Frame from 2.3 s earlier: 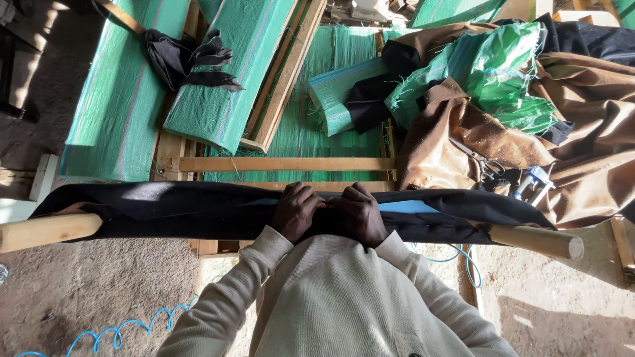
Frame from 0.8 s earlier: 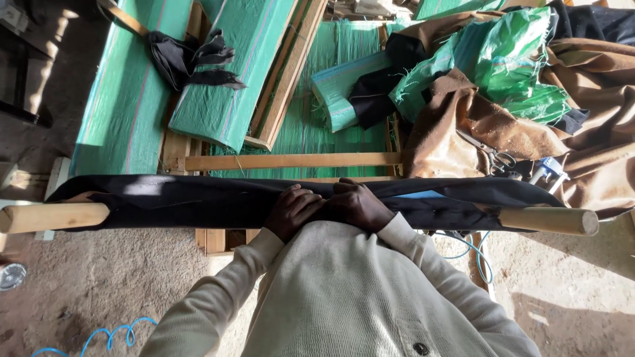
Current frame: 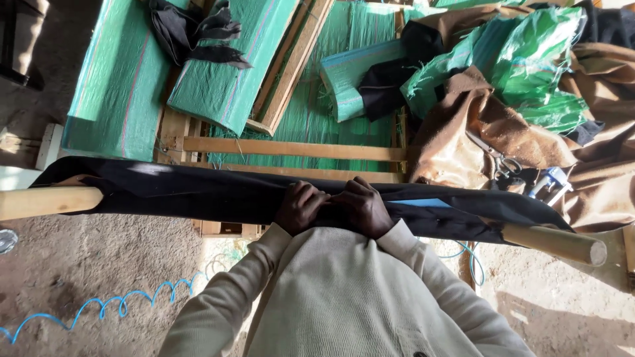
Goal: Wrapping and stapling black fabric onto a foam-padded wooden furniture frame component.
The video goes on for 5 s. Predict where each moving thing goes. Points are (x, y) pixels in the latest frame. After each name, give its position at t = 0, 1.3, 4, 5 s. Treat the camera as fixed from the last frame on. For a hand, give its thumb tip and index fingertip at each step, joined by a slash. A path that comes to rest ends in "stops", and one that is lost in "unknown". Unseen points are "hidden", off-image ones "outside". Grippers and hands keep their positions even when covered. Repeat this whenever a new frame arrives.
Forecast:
black fabric-covered wooden frame panel: (308, 200) (309, 198) (266, 216) (266, 210)
left hand: (328, 197)/(326, 200) (327, 218)/(321, 217) (312, 273)/(313, 252) (313, 241)/(323, 257)
right hand: (338, 198)/(331, 202) (357, 205)/(342, 228) (302, 175)/(292, 167) (298, 230)/(277, 219)

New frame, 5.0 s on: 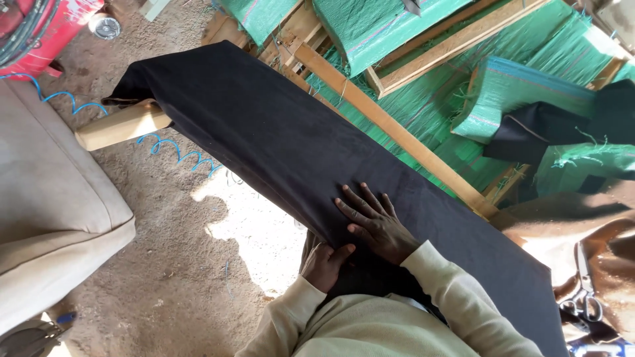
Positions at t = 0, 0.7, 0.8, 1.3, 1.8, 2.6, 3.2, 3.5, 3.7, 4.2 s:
black fabric-covered wooden frame panel: (332, 183) (355, 185) (364, 185) (393, 156) (392, 150) (420, 160) (424, 162) (420, 168) stops
left hand: (353, 245)/(350, 264) (373, 224)/(363, 238) (378, 211)/(372, 228) (413, 168)/(401, 167) (413, 161)/(414, 136) (418, 160)/(422, 144) (421, 160)/(424, 144) (417, 164)/(422, 149) (414, 169)/(418, 154) (411, 168)/(415, 162)
right hand: (348, 227)/(336, 200) (370, 206)/(374, 180) (378, 201)/(380, 179) (414, 177)/(418, 163) (417, 159)/(427, 146) (427, 158)/(429, 149) (426, 159)/(427, 155) (422, 164)/(423, 157) (421, 169)/(421, 162) (423, 170)/(426, 166)

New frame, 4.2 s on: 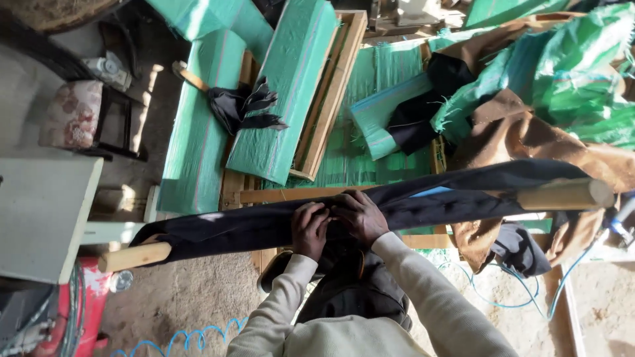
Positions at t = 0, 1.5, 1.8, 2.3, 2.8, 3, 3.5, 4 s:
left hand: (329, 218)/(328, 213) (334, 209)/(304, 185) (330, 219)/(310, 203) (316, 207)/(328, 223) (327, 215)/(330, 228) (327, 216)/(330, 229) (324, 215)/(322, 238) (326, 217)/(352, 201)
right hand: (331, 215)/(332, 211) (330, 202)/(326, 208) (329, 207)/(329, 213) (329, 210)/(328, 215) (330, 214)/(330, 221) (334, 221)/(331, 223) (331, 238)/(325, 221) (337, 242)/(328, 221)

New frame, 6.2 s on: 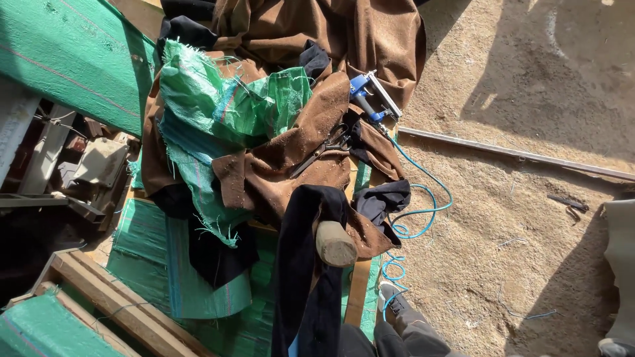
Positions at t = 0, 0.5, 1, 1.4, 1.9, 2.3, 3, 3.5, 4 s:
black fabric-covered wooden frame panel: hidden hidden (306, 305) outside outside outside outside outside outside
blue pneumatic staple gun: (371, 97) (373, 89) (378, 124) (414, 306) outside outside outside outside outside

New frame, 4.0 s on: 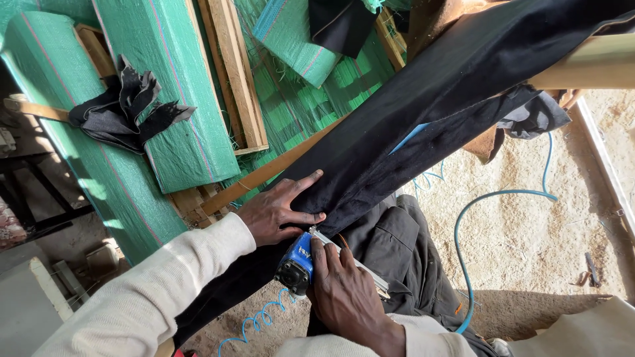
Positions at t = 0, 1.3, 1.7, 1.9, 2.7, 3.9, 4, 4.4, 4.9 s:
black fabric-covered wooden frame panel: (332, 183) (331, 186) (332, 188) (331, 188) (325, 190) (334, 206) (333, 211) (317, 207) (311, 201)
blue pneumatic staple gun: (305, 261) (316, 278) (316, 271) (314, 266) (433, 256) (490, 216) (481, 195) (448, 120) (461, 122)
left hand: (304, 231)/(325, 218) (302, 233)/(325, 219) (302, 231)/(326, 217) (301, 232)/(324, 217) (312, 229)/(324, 219) (400, 191)/(367, 155) (405, 195)/(367, 155) (396, 184)/(357, 145) (390, 179)/(351, 139)
right hand: (310, 283)/(316, 239) (319, 286)/(317, 243) (319, 283)/(316, 242) (320, 280)/(315, 241) (437, 279)/(432, 237) (480, 214)/(487, 198) (474, 187)/(481, 176) (445, 119)/(451, 121) (473, 115)/(471, 114)

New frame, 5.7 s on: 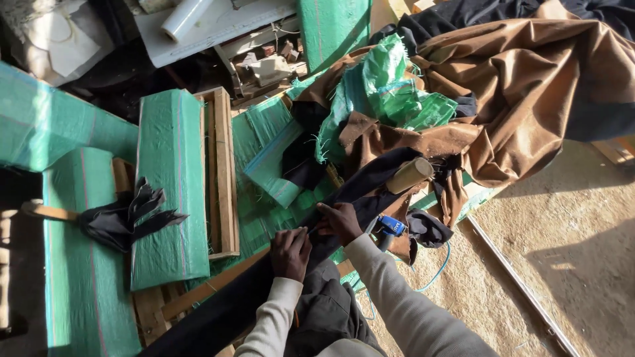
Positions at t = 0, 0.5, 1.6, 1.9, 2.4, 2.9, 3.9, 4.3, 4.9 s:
black fabric-covered wooden frame panel: (273, 273) (268, 281) (272, 280) (268, 280) (260, 282) (261, 281) (262, 287) stops
left hand: (306, 234)/(308, 229) (301, 242)/(316, 244) (309, 243)/(323, 249) (325, 248)/(331, 262) (304, 245)/(304, 244) (298, 251)/(299, 247) (304, 256)/(308, 258) (305, 261)/(305, 260) (297, 261)/(300, 262)
right hand: (316, 202)/(321, 217) (328, 209)/(340, 226) (318, 234)/(336, 251) (314, 235)/(330, 255) (311, 227)/(324, 249) (308, 229)/(318, 243) (307, 244)/(317, 258) (306, 249)/(309, 261) (301, 248)/(307, 264)

